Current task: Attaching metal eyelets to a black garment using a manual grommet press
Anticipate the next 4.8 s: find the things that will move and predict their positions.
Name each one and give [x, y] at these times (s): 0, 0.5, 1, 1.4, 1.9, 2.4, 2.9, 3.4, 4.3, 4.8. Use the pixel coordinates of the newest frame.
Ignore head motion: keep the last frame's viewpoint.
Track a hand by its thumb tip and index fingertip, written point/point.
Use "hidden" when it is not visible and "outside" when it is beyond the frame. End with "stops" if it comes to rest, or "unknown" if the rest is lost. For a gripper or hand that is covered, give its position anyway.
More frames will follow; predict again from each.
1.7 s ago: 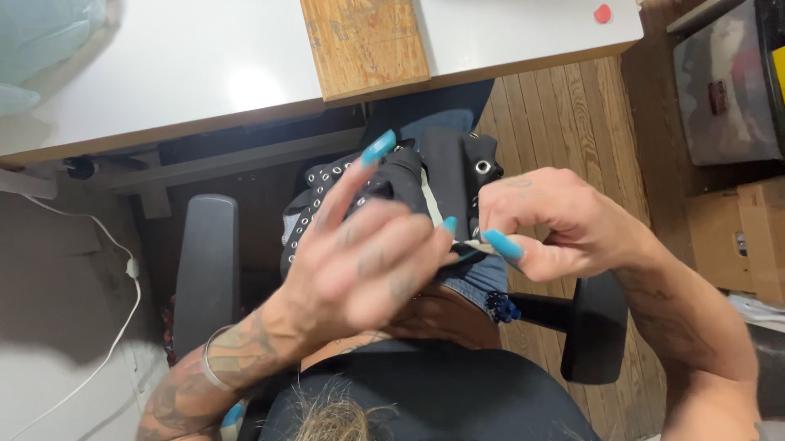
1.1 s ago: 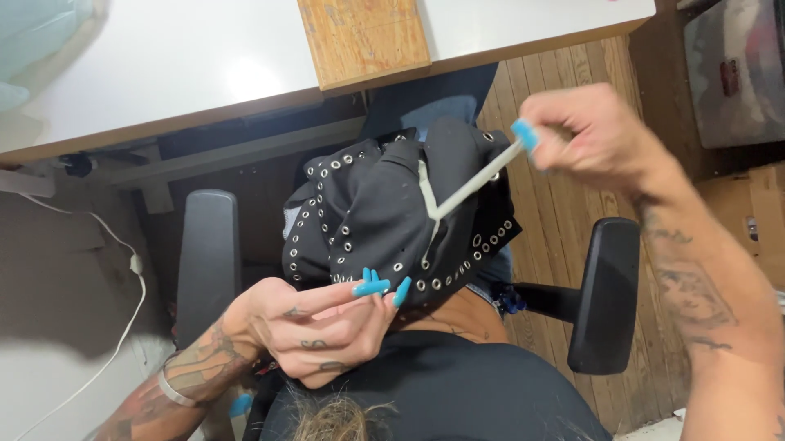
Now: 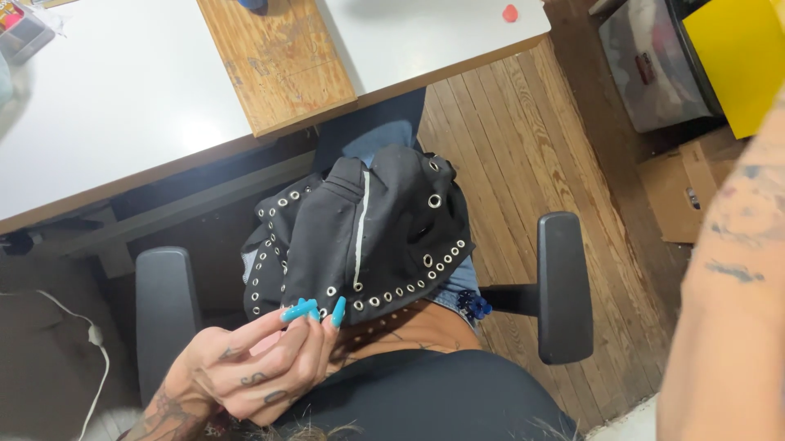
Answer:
black garment with eyelets: [365, 239] [353, 236] [330, 232] [316, 229] [326, 232] [351, 235] [344, 247] [363, 232] [339, 196] [334, 201]
left hand: [314, 329]/[333, 320] [285, 314]/[317, 314] [283, 336]/[284, 330] [325, 292]/[329, 262] [324, 288]/[310, 272] [327, 191]/[309, 171] [359, 191]/[373, 200] [372, 170]/[368, 143] [372, 224]/[367, 206] [351, 231]/[362, 198]

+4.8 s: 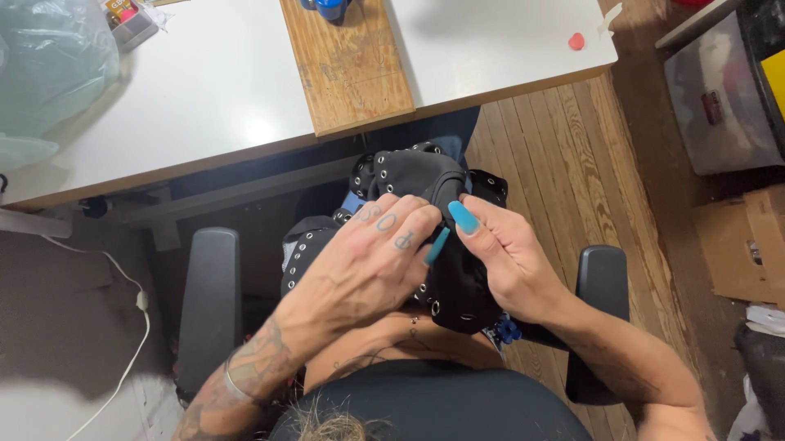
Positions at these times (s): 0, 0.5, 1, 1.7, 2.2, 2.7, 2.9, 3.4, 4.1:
black garment with eyelets: [411, 214] [434, 246] [430, 236] [447, 221] [425, 229] [393, 221] [393, 221] [399, 224] [400, 222]
strip of masking tape: [404, 233] [404, 233] [404, 233] [404, 233] [404, 233] [446, 247] [467, 255] [475, 265] [492, 268]
left hand: [426, 244]/[438, 215] [421, 215]/[433, 182] [434, 246]/[451, 180] [425, 239]/[421, 219] [414, 233]/[426, 215] [413, 248]/[420, 244] [418, 255]/[407, 271] [423, 260]/[442, 259] [423, 263]/[446, 253]
right hand: [465, 215]/[453, 252] [471, 207]/[447, 215] [498, 225]/[485, 187] [549, 170]/[520, 150] [517, 199]/[522, 164] [477, 231]/[436, 212] [486, 229]/[452, 235] [489, 242]/[447, 257] [478, 248]/[472, 267]

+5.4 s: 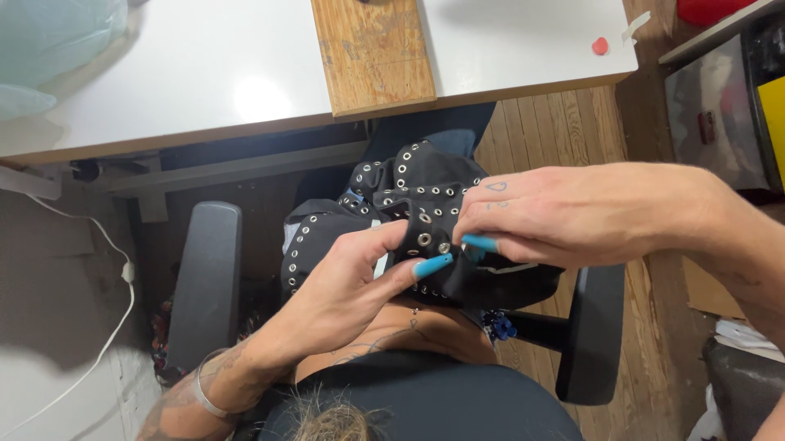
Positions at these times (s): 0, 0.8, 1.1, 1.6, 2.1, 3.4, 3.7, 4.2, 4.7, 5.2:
black garment with eyelets: [417, 218] [442, 220] [443, 218] [445, 217] [441, 220] [434, 217] [427, 219] [424, 222] [482, 215] [519, 228]
strip of masking tape: [509, 267] [558, 226] [572, 226] [603, 218] outside hidden hidden hidden hidden [647, 25]
left hand: [437, 262]/[453, 254] [394, 259]/[411, 246] [394, 259]/[411, 243] [393, 260]/[411, 241] [384, 260]/[400, 246] [384, 266]/[400, 257] [384, 277]/[397, 252] [374, 260]/[379, 255] [450, 242]/[473, 198] [496, 258]/[507, 184]
right hand: [494, 250]/[468, 252] [646, 215]/[609, 218] [672, 213]/[634, 219] [713, 198]/[678, 211] outside unknown

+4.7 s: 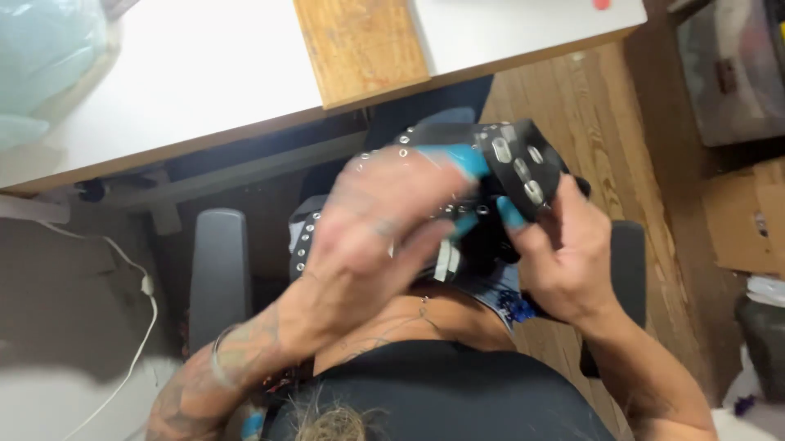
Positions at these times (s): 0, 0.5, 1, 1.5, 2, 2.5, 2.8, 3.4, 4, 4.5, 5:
black garment with eyelets: [485, 196] [525, 206] [518, 224] [400, 88] [396, 25] [390, 23] [394, 24] [372, 29] [362, 39] [367, 16] outside
left hand: [452, 229]/[471, 181] [504, 239]/[509, 160] [401, 157]/[355, 206] outside/[300, 30] outside/[284, 10] [283, 1]/[284, 13] outside/[285, 10] outside/[273, 7] outside/[265, 9] outside outside
right hand: [515, 218]/[517, 192] [690, 169]/[654, 139] [769, 127]/[734, 147] outside outside outside outside outside outside outside outside

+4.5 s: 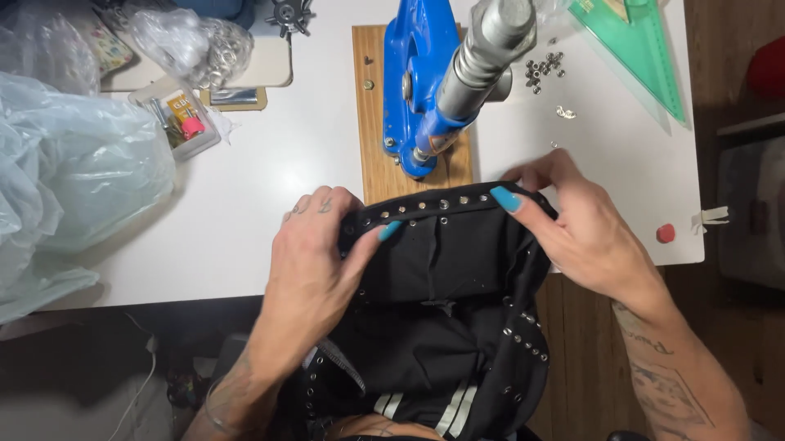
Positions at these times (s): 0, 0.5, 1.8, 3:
black garment with eyelets: [435, 306] [433, 269] [436, 255] [442, 253]
left hand: [388, 226]/[356, 216] [351, 140]/[341, 169] [368, 127]/[349, 135] [368, 128]/[348, 134]
right hand: [502, 193]/[525, 191] [502, 110]/[520, 122] [608, 153]/[639, 114] [573, 267]/[577, 264]

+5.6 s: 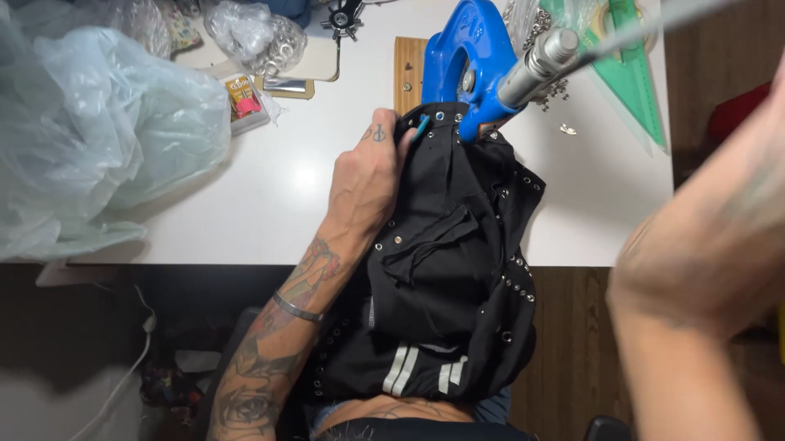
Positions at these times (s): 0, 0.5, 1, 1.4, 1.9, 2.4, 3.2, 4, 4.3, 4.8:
black garment with eyelets: [442, 263] [435, 267] [443, 266] [466, 257] [463, 287] [458, 277] [460, 281] [458, 278] [455, 279] [458, 284]
small pile of metal eyelets: [552, 93] [552, 93] [552, 93] [552, 93] [552, 93] [552, 93] [552, 93] [552, 93] [533, 111] [532, 140]
left hand: [415, 133]/[399, 129] [411, 124]/[392, 124] [405, 130]/[387, 129] [426, 114]/[411, 119] [423, 200]/[411, 194] [425, 195]/[409, 203] stops

